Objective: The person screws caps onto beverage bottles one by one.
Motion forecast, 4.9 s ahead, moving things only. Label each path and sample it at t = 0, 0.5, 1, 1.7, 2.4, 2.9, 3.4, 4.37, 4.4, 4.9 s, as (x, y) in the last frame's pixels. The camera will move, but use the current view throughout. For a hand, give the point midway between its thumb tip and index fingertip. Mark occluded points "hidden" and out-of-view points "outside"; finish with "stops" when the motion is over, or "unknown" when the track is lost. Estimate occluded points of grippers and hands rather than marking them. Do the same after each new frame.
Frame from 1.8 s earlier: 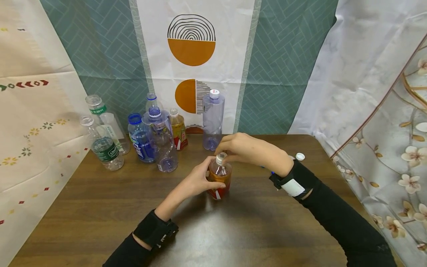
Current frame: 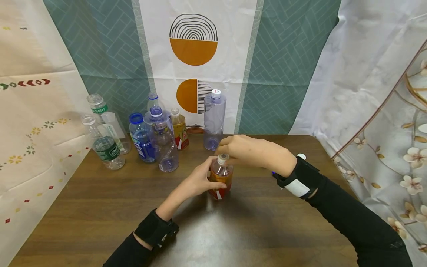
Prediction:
right hand: (219, 161) (221, 162) (219, 160) (219, 162) (221, 163) (220, 163) (222, 162) (221, 164) (221, 164) (230, 166)

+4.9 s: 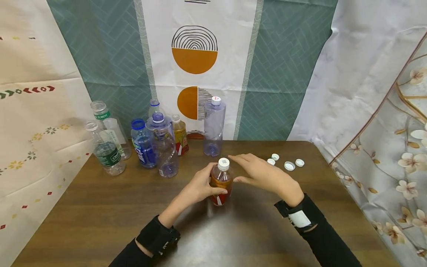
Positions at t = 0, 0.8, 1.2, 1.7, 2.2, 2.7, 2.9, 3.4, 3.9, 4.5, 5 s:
small amber tea bottle with red label: (221, 185) (228, 166) (239, 145) (243, 140) (241, 141) stops
white tea bottle cap: (223, 163) (232, 151) (239, 125) (245, 124) stops
clear water bottle with dark green label: (107, 151) (107, 151) (107, 151) (107, 151) (107, 151) (107, 151) (107, 151) (107, 151) (106, 150) (126, 163) (178, 180)
left hand: (222, 177) (229, 162) (238, 139) (241, 136) (238, 144) (182, 160) (131, 159) (89, 149) (102, 148) (124, 161) (178, 181)
right hand: (230, 170) (238, 199) (235, 202) (232, 205) (233, 204) (233, 205) (234, 205) (236, 209) (235, 210) (237, 212) (238, 213)

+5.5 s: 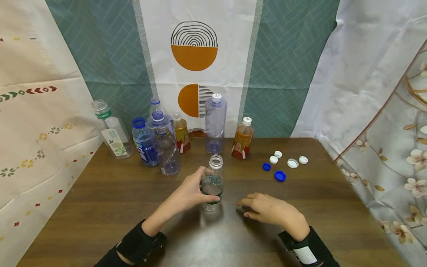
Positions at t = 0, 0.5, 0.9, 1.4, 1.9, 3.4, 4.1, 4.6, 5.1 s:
white cap with green logo: (303, 159) (303, 159) (303, 159) (303, 159) (301, 158) (267, 159) (238, 161) (218, 158) (215, 160)
right hand: (239, 211) (246, 200) (290, 159) (299, 160) (298, 158) (264, 161) (239, 167) (219, 164) (215, 164)

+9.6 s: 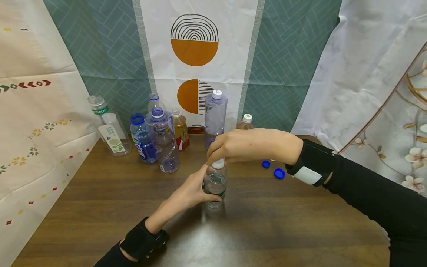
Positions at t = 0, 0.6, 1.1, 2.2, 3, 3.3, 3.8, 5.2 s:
clear water bottle with dark green label: (215, 185) (215, 185) (215, 185) (215, 185) (214, 175) (213, 153) (220, 143) (223, 140)
white cap with green logo: (218, 162) (217, 161) (217, 161) (218, 160) (218, 154) (216, 132) (222, 119) (226, 117)
left hand: (217, 184) (217, 185) (217, 186) (216, 186) (215, 176) (213, 155) (219, 144) (167, 131)
right hand: (215, 166) (214, 166) (214, 167) (232, 189) (231, 196) (230, 198) (231, 197) (234, 201)

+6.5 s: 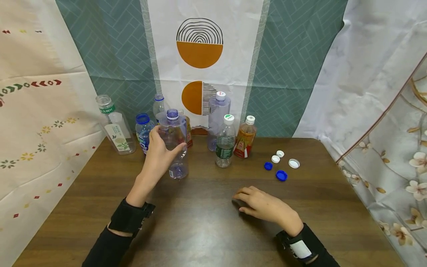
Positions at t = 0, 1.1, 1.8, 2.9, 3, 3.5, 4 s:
tall clear purple-tinted bottle: (175, 145) (222, 184) stops
left hand: (170, 135) (221, 176) stops
right hand: (235, 205) (237, 204) (239, 202) (271, 159) stops

